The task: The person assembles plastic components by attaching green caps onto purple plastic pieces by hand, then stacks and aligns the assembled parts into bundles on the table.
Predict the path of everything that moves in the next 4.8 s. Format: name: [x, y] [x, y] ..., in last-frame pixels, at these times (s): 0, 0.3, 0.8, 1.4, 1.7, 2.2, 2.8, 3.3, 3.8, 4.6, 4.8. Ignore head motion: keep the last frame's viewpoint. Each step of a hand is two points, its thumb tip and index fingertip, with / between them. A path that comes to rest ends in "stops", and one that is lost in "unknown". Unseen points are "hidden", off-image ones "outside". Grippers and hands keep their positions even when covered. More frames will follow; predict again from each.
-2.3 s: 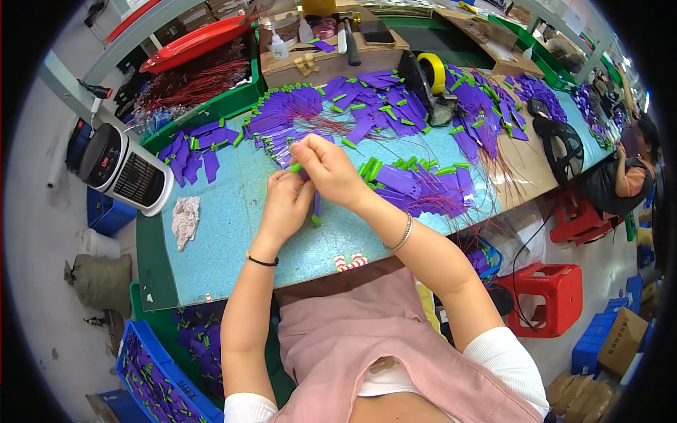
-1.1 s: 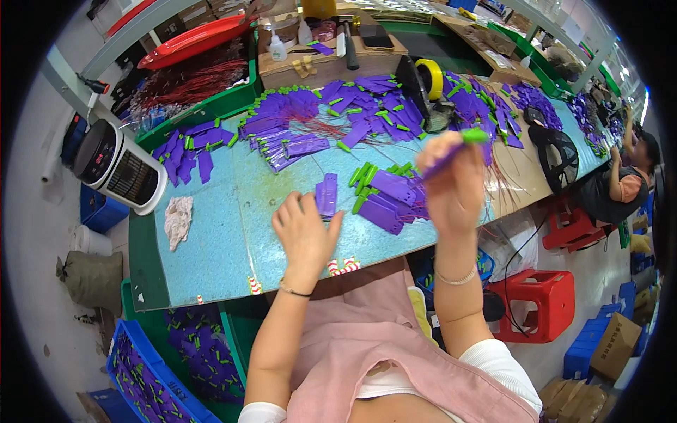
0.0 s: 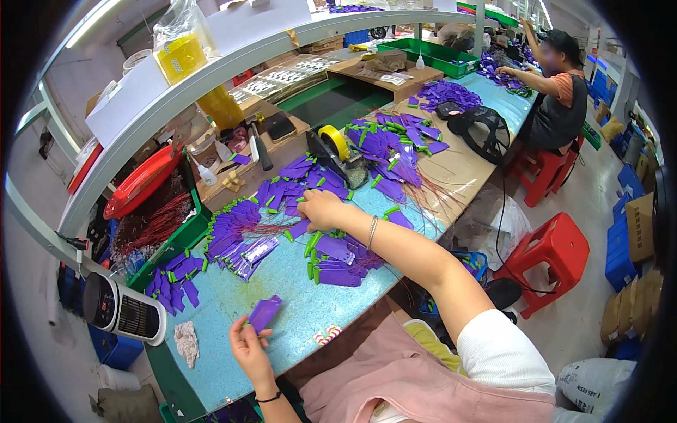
purple plastic piece with red wire: [262, 314] [226, 315] [263, 308] [268, 317] [277, 330] [265, 322] [300, 317] [307, 314] [296, 288] stops
purple plastic cover with green cap: hidden hidden [267, 322] [263, 321] [272, 332] [262, 324] [313, 315] [327, 309] [328, 295] hidden hidden
purple plastic piece with red wire: hidden hidden hidden hidden hidden hidden [263, 255] [263, 255] [267, 264] [274, 298] [274, 296]
left hand: [248, 327]/[244, 317] [210, 335]/[209, 323] [255, 324]/[246, 311] [251, 329]/[249, 324] [278, 327]/[278, 327] [257, 323]/[258, 308] [317, 328]/[320, 332] [265, 278]/[248, 262] [267, 284]/[257, 275] [269, 310]/[259, 295] [273, 311]/[260, 295]
right hand: [310, 231]/[304, 216] [303, 196]/[302, 186] [281, 321]/[270, 312] [281, 309]/[285, 298] [281, 321]/[282, 315] [280, 323]/[282, 316] [292, 324]/[294, 317] [332, 306]/[333, 296] [303, 199]/[313, 188] [291, 304]/[285, 293] [290, 305]/[286, 293]

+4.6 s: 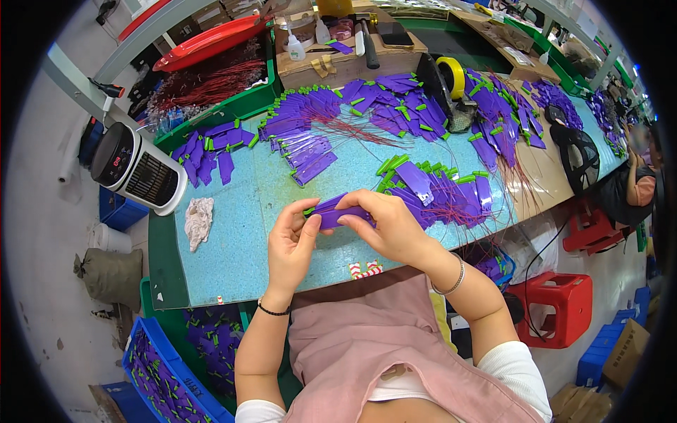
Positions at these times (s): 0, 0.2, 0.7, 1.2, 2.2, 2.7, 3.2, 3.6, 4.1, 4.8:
purple plastic piece with red wire: [327, 205] [327, 203] [329, 212] [333, 226] [360, 239] [348, 246] [370, 217] stops
purple plastic cover with green cap: [341, 218] [339, 217] [331, 216] [333, 227] [360, 238] [348, 246] [375, 218] stops
purple plastic piece with red wire: [315, 168] [315, 168] [315, 168] [315, 168] [315, 168] [315, 168] [314, 174] [312, 196] [317, 209] [322, 219]
left hand: [317, 217]/[311, 196] [319, 220]/[310, 196] [323, 222]/[314, 198] [334, 229]/[331, 226] [362, 258]/[358, 258] [365, 261]/[373, 265] [303, 192]/[290, 175] [302, 211]/[292, 197] [291, 213]/[299, 201] [300, 225]/[308, 213]
right hand: [345, 220]/[344, 205] [344, 221]/[345, 205] [354, 213]/[356, 204] [356, 212]/[353, 207] [345, 258]/[343, 240] [358, 246]/[360, 242] [377, 190]/[382, 177] [414, 119]/[414, 116] [412, 139]/[419, 132] [405, 134]/[420, 123]

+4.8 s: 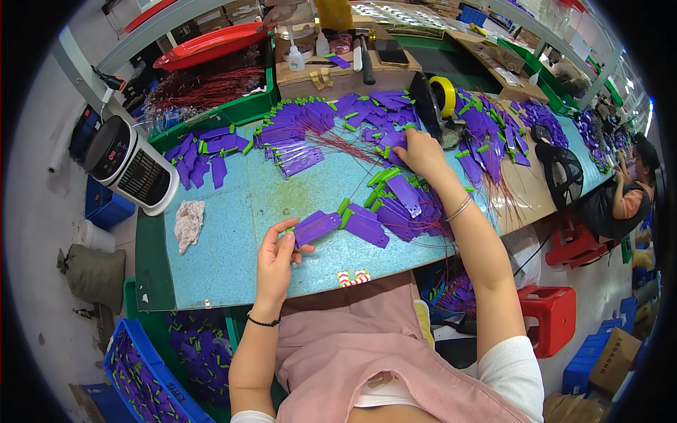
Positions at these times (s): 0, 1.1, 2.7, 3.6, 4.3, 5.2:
purple plastic piece with red wire: [314, 227] [316, 218] [318, 232] [354, 242] stops
purple plastic cover with green cap: [398, 158] [326, 232] [318, 233] [354, 242] stops
purple plastic piece with red wire: hidden [302, 163] [302, 163] [302, 163] [313, 201] [328, 231]
purple plastic cover with green cap: hidden hidden hidden hidden [352, 193] [329, 233]
left hand: [290, 233]/[298, 221] [288, 228]/[304, 216] [325, 241]/[327, 239] [285, 183]/[277, 163] [292, 199]/[303, 189] [339, 235]/[334, 226]
right hand: [394, 150]/[409, 140] [350, 215]/[350, 212] [346, 234]/[354, 238] [359, 245]/[363, 228] [371, 196]/[364, 179] [354, 224]/[352, 220]

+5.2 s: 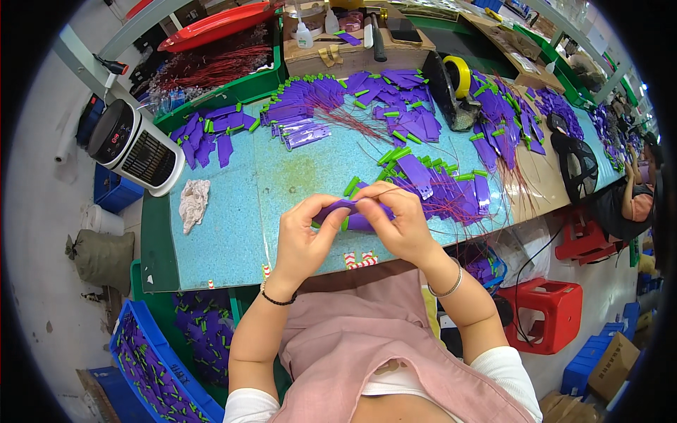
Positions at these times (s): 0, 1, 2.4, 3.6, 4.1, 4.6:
purple plastic piece with red wire: [333, 210] [357, 220] [367, 221] hidden hidden hidden
purple plastic cover with green cap: [334, 213] [357, 220] [367, 221] hidden hidden hidden
purple plastic piece with red wire: [309, 137] [309, 137] [315, 177] [334, 214] [340, 213] [346, 208]
purple plastic cover with green cap: hidden hidden [351, 154] [336, 215] [341, 212] [346, 208]
left hand: [345, 215]/[340, 206] [357, 237]/[353, 240] [293, 183]/[295, 171] [342, 220]/[336, 211] [340, 225]/[339, 228] [351, 228]/[361, 227]
right hand: [360, 204]/[359, 199] [344, 231]/[345, 216] [374, 162]/[365, 147] [346, 206]/[356, 204] [354, 206]/[358, 201] [352, 218]/[359, 212]

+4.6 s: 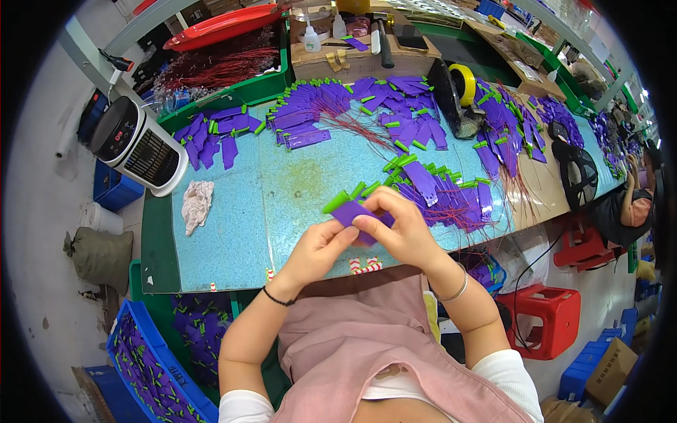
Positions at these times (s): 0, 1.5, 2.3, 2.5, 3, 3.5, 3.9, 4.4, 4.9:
purple plastic piece with red wire: [352, 214] [370, 228] hidden hidden hidden hidden hidden hidden hidden
purple plastic cover with green cap: [352, 214] [370, 228] hidden hidden hidden hidden hidden hidden hidden
purple plastic piece with red wire: [309, 140] [323, 187] [329, 214] [334, 220] [326, 212] [356, 236] [348, 253] [354, 233] [354, 233]
purple plastic cover with green cap: hidden [356, 195] [329, 217] [334, 222] [327, 212] [356, 237] [348, 254] [360, 231] [360, 231]
purple plastic piece with red wire: hidden [297, 142] [297, 142] [297, 142] [297, 142] [297, 142] [297, 142] [295, 160] [330, 179]
purple plastic cover with green cap: hidden hidden hidden hidden hidden hidden hidden [417, 129] [338, 196]
left hand: [357, 234]/[366, 233] [302, 191]/[307, 182] [337, 220]/[331, 214] [341, 225]/[338, 218] [335, 223]/[336, 219] [358, 256]/[361, 249] [291, 166]/[288, 149] [282, 172]/[270, 157] [306, 185]/[316, 175]
right hand: [358, 224]/[365, 218] [368, 191]/[372, 180] [350, 213]/[352, 210] [347, 212]/[350, 212] [357, 218]/[362, 225] [349, 241]/[344, 234] [357, 260]/[365, 252] [422, 135]/[423, 123] [350, 198]/[341, 183]

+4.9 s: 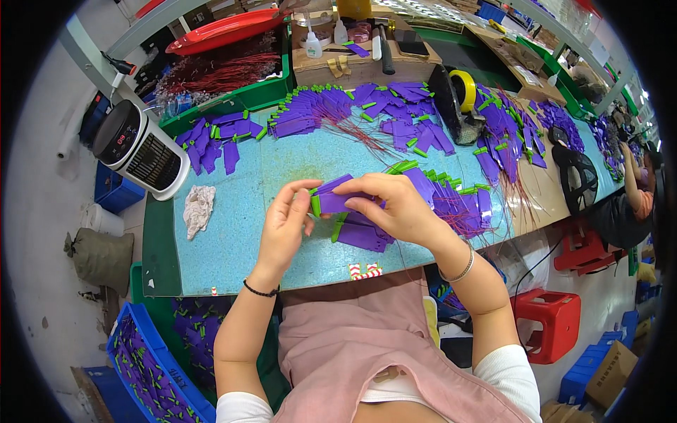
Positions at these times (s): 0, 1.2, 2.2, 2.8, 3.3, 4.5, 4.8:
purple plastic piece with red wire: [331, 187] [332, 206] [336, 211] [327, 201] [339, 246] [452, 161] [493, 199]
purple plastic cover with green cap: [338, 203] [333, 206] [341, 227] [333, 219] [335, 250] [439, 158] [473, 192]
purple plastic piece with green cap: [420, 184] [420, 184] [420, 184] [420, 184] [420, 184] [384, 211] [379, 213]
left hand: [307, 192]/[317, 182] [347, 214]/[352, 206] [347, 237]/[357, 251] [339, 226]/[355, 231] [343, 265]/[353, 266] [368, 237]/[378, 189] [366, 235]/[375, 189]
right hand: [351, 205]/[342, 190] [357, 214]/[360, 226] [408, 43]/[414, 34] [422, 49]/[424, 40] [356, 257]/[357, 246] [434, 172]/[447, 160] [472, 195]/[468, 178]

